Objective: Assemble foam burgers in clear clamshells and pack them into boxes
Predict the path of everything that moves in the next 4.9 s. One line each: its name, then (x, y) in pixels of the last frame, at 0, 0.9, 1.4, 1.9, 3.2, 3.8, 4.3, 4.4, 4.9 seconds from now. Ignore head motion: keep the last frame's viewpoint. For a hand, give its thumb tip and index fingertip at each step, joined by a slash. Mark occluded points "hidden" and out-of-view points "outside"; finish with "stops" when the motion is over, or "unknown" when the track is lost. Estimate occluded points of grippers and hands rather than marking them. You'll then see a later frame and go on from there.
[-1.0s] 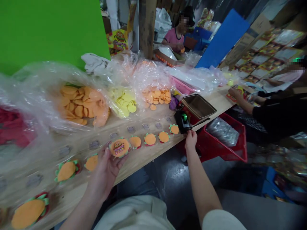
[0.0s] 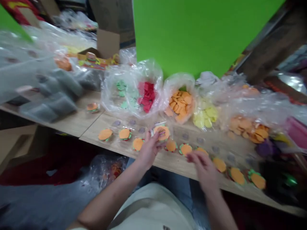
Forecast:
foam burger in clear clamshell: (161, 133) (152, 132) (127, 134) (91, 100) stops
foam burger in clear clamshell: (106, 135) (106, 135) (106, 135) (106, 135) (103, 143) (139, 171) (153, 159) (154, 157) (156, 152)
left hand: (159, 133)/(157, 129) (148, 134)/(144, 128) (115, 125)/(115, 122) unknown
right hand: (183, 151)/(179, 154) (163, 149)/(162, 150) (135, 165)/(132, 164) (141, 153)/(138, 156) (110, 128)/(111, 129) (130, 151)/(136, 157) (161, 144)/(162, 155) (162, 142)/(163, 153) (167, 145)/(164, 153)

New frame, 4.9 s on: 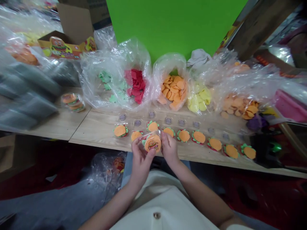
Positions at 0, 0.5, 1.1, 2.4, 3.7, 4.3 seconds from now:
foam burger in clear clamshell: (153, 143) (154, 164) (160, 191) (176, 138) (168, 134) (159, 132)
left hand: (152, 147)/(144, 137) (154, 166)/(150, 156) (156, 185)/(160, 182) (188, 136)/(181, 131) (168, 132)/(166, 130) (157, 132)/(155, 127)
right hand: (163, 134)/(161, 143) (162, 157)/(164, 164) (168, 186)/(170, 190) (299, 158)/(294, 159) (178, 143)/(182, 129) (164, 141)/(162, 145)

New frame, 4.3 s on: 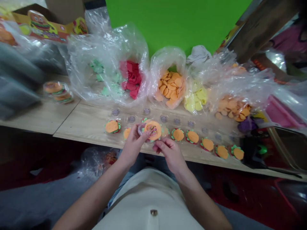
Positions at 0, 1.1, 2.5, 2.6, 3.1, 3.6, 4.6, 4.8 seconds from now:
foam burger in clear clamshell: (152, 130) (39, 114) stops
foam burger in clear clamshell: (113, 127) (104, 128) (131, 162) (133, 161) (138, 158) (139, 153) (137, 145) (140, 162)
left hand: (150, 132)/(147, 126) (100, 135)/(101, 134) (123, 155)/(125, 154) (125, 153)/(128, 152) (132, 151)/(132, 148) (130, 148)/(132, 146) (140, 147)/(137, 137) (144, 164)/(140, 151)
right hand: (156, 141)/(154, 144) (109, 104)/(109, 105) (134, 140)/(141, 148) (138, 139)/(144, 148) (149, 138)/(152, 149) (145, 130)/(149, 141) (150, 128)/(150, 136) (142, 146)/(148, 152)

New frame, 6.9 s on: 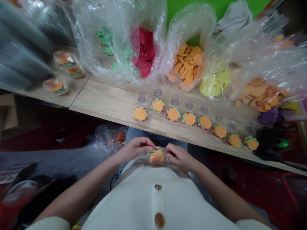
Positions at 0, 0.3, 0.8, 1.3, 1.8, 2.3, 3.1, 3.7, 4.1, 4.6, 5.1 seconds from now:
foam burger in clear clamshell: (157, 158) (156, 159) (155, 163) (155, 163) (155, 136) (154, 158) (152, 165) (168, 130) (201, 131) (221, 123) (227, 116)
left hand: (154, 149)/(155, 149) (153, 150)/(153, 151) (153, 158)/(159, 157) (157, 153)/(160, 155) (147, 129)/(149, 128) (152, 149)/(153, 151) (153, 158)/(157, 158) (167, 127)/(166, 118) (198, 126)/(196, 121) (223, 137)/(220, 132) (229, 123)/(233, 117)
right hand: (168, 156)/(169, 157) (167, 160)/(169, 161) (164, 165)/(167, 166) (162, 162)/(166, 163) (168, 136)/(168, 143) (163, 159)/(163, 160) (155, 163)/(158, 165) (178, 139)/(172, 145) (218, 141)/(211, 143) (223, 132)/(223, 133) (269, 144)/(270, 141)

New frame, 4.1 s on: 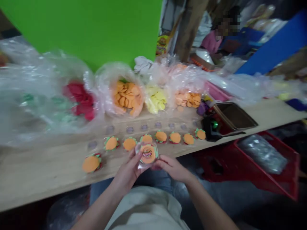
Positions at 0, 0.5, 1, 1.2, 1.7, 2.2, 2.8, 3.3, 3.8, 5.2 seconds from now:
foam burger in clear clamshell: (148, 154) (175, 131) (175, 125) (174, 122) (167, 115) (143, 130) (96, 140) (37, 161) outside outside
foam burger in clear clamshell: (92, 164) (92, 164) (92, 164) (92, 164) (92, 164) (92, 164) (92, 164) (92, 164) (92, 164) (92, 179)
left hand: (140, 153)/(142, 146) (170, 148)/(169, 143) (172, 132)/(173, 125) (170, 124)/(168, 120) (152, 112)/(161, 114) (143, 129)/(144, 127) (108, 136)/(111, 131) (83, 152)/(83, 142) outside (71, 185)/(74, 188)
right hand: (163, 155)/(163, 160) (172, 140)/(175, 141) (200, 134)/(201, 132) (224, 129)/(225, 131) (221, 138)/(221, 141) (153, 145)/(159, 130) (126, 152)/(134, 139) (93, 159)/(94, 163) (92, 191)/(90, 194) (84, 165)/(89, 163)

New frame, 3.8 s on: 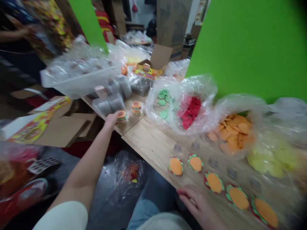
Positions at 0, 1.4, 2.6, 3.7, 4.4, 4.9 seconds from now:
foam burger in clear clamshell: (120, 114) (129, 121) (129, 121) (129, 121) hidden hidden
foam burger in clear clamshell: (176, 166) (178, 179) (185, 192) (192, 184) (240, 201) (286, 221)
left hand: (120, 109)/(118, 114) (174, 173)/(171, 176) (192, 209)/(180, 188) (186, 190)/(183, 186) (270, 226)/(247, 190) outside/(302, 217)
right hand: (183, 195)/(177, 193) (187, 167)/(185, 165) (202, 186)/(197, 197) (211, 174)/(206, 187) outside outside

